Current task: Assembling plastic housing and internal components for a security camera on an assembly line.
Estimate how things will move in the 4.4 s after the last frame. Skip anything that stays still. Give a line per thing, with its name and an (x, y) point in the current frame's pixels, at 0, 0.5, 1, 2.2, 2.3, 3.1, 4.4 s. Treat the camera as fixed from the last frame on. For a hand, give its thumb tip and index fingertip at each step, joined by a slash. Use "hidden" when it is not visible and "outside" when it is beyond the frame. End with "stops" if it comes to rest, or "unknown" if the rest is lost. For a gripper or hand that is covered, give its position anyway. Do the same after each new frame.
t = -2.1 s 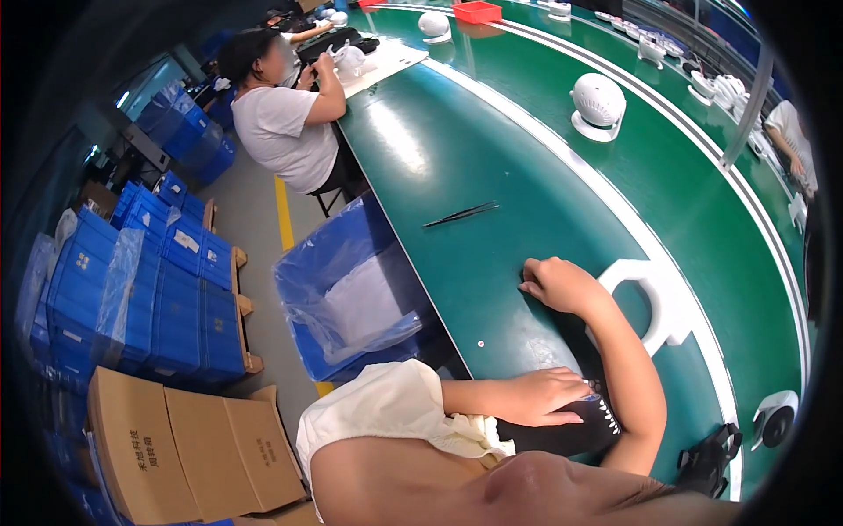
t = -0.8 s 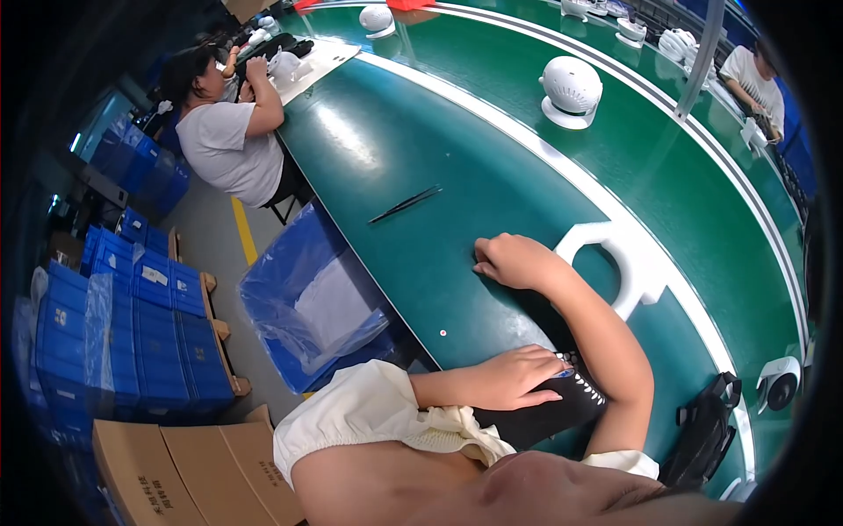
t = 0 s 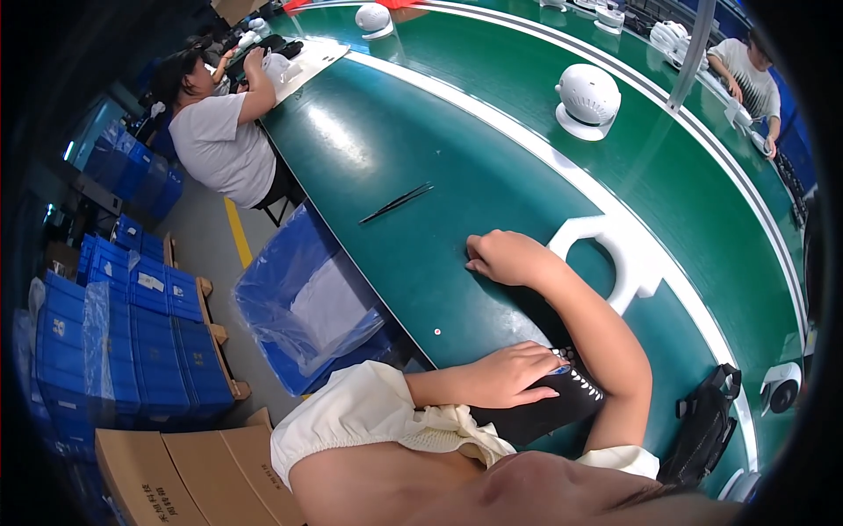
white round camera unit with stand: (589, 99) (589, 99) (589, 99) (658, 150) (660, 150) (686, 171) (713, 205)
right hand: (472, 267)/(479, 257) (472, 266)/(479, 256) (472, 266)/(479, 256) (618, 184)/(629, 166) (619, 185)/(631, 165) (642, 189)/(658, 180) (711, 173)/(715, 181)

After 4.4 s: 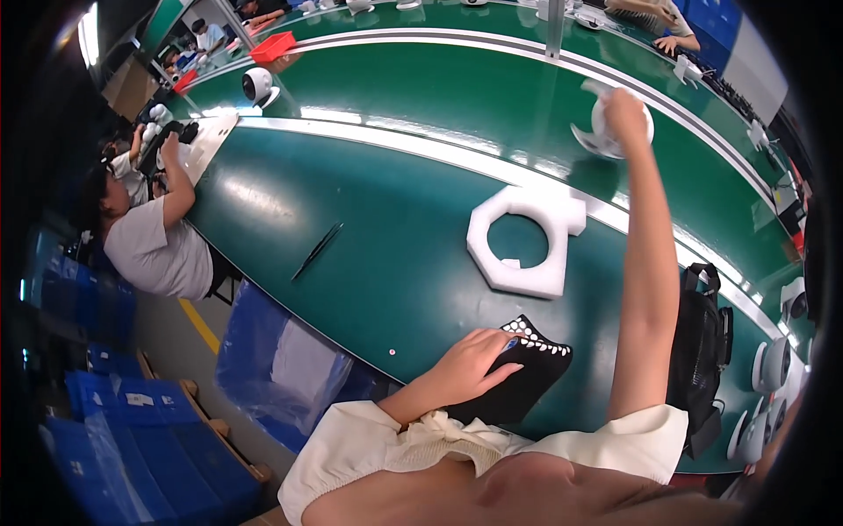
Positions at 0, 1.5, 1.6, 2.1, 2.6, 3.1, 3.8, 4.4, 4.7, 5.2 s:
white round camera unit with stand: (616, 126) (522, 223) stops
black sheet of adhesive pads: (523, 373) (484, 350) (480, 350) (483, 357) (476, 372) (479, 367) (490, 352) stops
small round black pad: hidden hidden hidden hidden hidden hidden (482, 168) (469, 193) (456, 216) (532, 268)
left hand: (517, 367)/(517, 337) (475, 337)/(453, 302) (466, 333)/(441, 311) (461, 340)/(441, 334) (463, 338)/(453, 339) (462, 329)/(439, 341) (466, 331)/(448, 336) stops
right hand: (603, 98)/(610, 103) (503, 324)/(481, 269) (498, 322)/(487, 277) (496, 332)/(491, 311) (486, 345)/(456, 320) (470, 331)/(465, 321) (496, 222)/(489, 171) (496, 223)/(478, 192) (495, 252)/(466, 217) (548, 272)/(532, 246)

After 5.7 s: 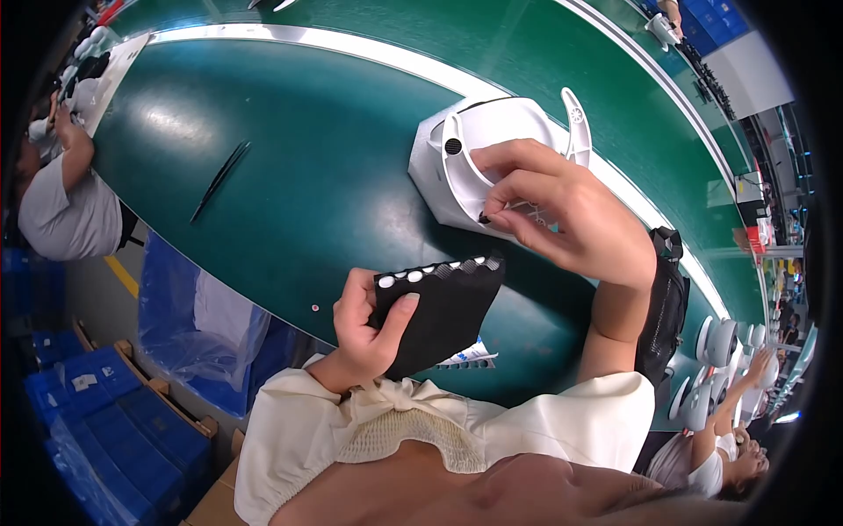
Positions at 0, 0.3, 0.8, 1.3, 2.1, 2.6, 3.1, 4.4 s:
black sheet of adhesive pads: (436, 312) (445, 318) (467, 319) (470, 326) (473, 323) (471, 321) (454, 302) (457, 315)
left hand: (411, 294)/(389, 285) (424, 300)/(406, 288) (459, 317)/(446, 296) (463, 309)/(447, 293) (467, 307)/(474, 280) (470, 303)/(473, 281) (434, 286)/(419, 242) (457, 287)/(447, 277)
right hand: (506, 218)/(505, 208) (509, 226)/(507, 214) (508, 234)/(505, 218) (523, 255)/(504, 222) (464, 175)/(487, 160) (468, 163)/(490, 180) (485, 290)/(495, 224) (500, 285)/(502, 263)

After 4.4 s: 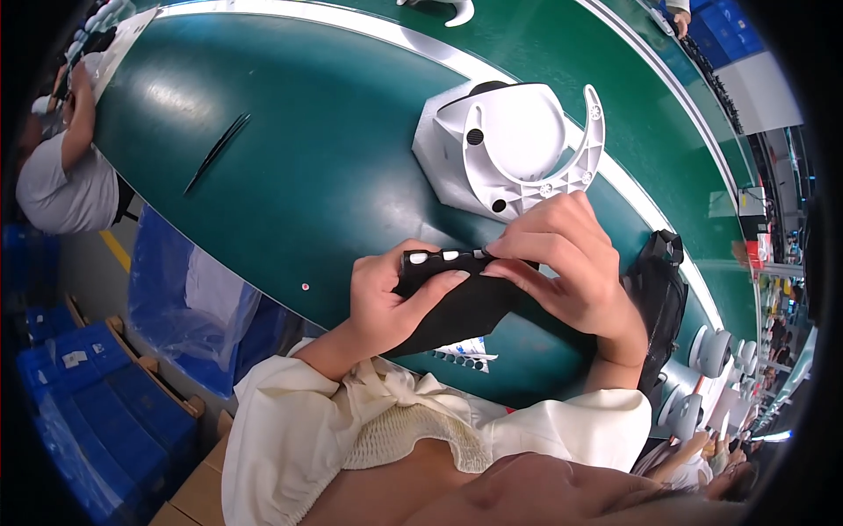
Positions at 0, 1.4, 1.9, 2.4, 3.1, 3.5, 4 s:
black sheet of adhesive pads: (454, 300) (507, 301) (509, 294) (510, 292) (492, 276) stops
left hand: (455, 271)/(446, 260) (480, 298)/(485, 274) (496, 297)/(493, 280) (491, 297)/(494, 274) (495, 281)/(488, 214) (483, 267)/(485, 236) (483, 266)/(480, 238)
right hand: (501, 271)/(505, 247) (556, 229)/(546, 193) (545, 195)/(545, 183) (543, 206)/(550, 178) (527, 279)/(537, 230) (547, 255)/(555, 230) (538, 260)/(551, 228)

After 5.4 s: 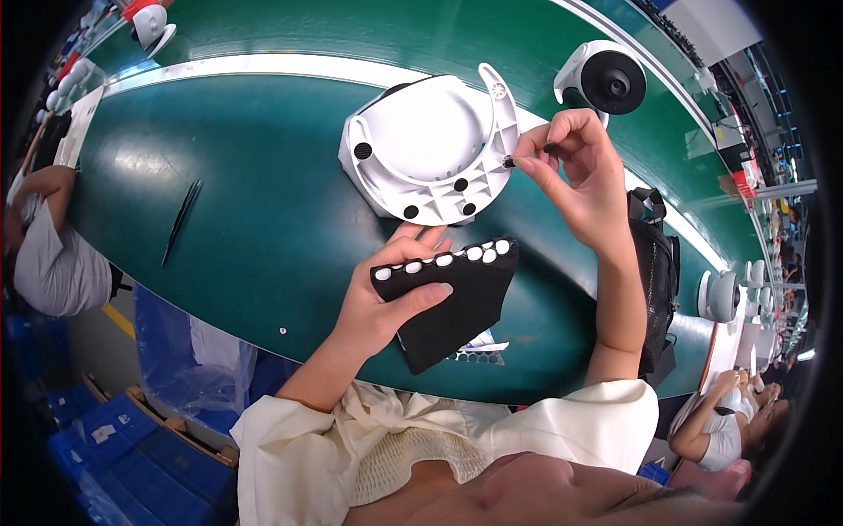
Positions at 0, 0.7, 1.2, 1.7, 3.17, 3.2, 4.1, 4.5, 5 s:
white round camera unit with stand: (432, 142) (432, 142) (432, 142) (432, 142) (562, 22) (573, 31) (598, 78) stops
white foam ring fixture: (353, 164) (353, 164) (353, 164) (353, 164) (353, 164) (353, 164) (353, 164) (353, 164) (439, 163)
small round black pad: (549, 148) (542, 150) (519, 122) (494, 94) hidden hidden hidden hidden hidden
left hand: (448, 294)/(443, 262) (441, 289)/(437, 260) (435, 281)/(432, 257) (441, 284)/(436, 257) (446, 295)/(448, 283) (447, 295)/(448, 283) (451, 293)/(452, 266) (441, 301)/(436, 280) (434, 295)/(424, 284)

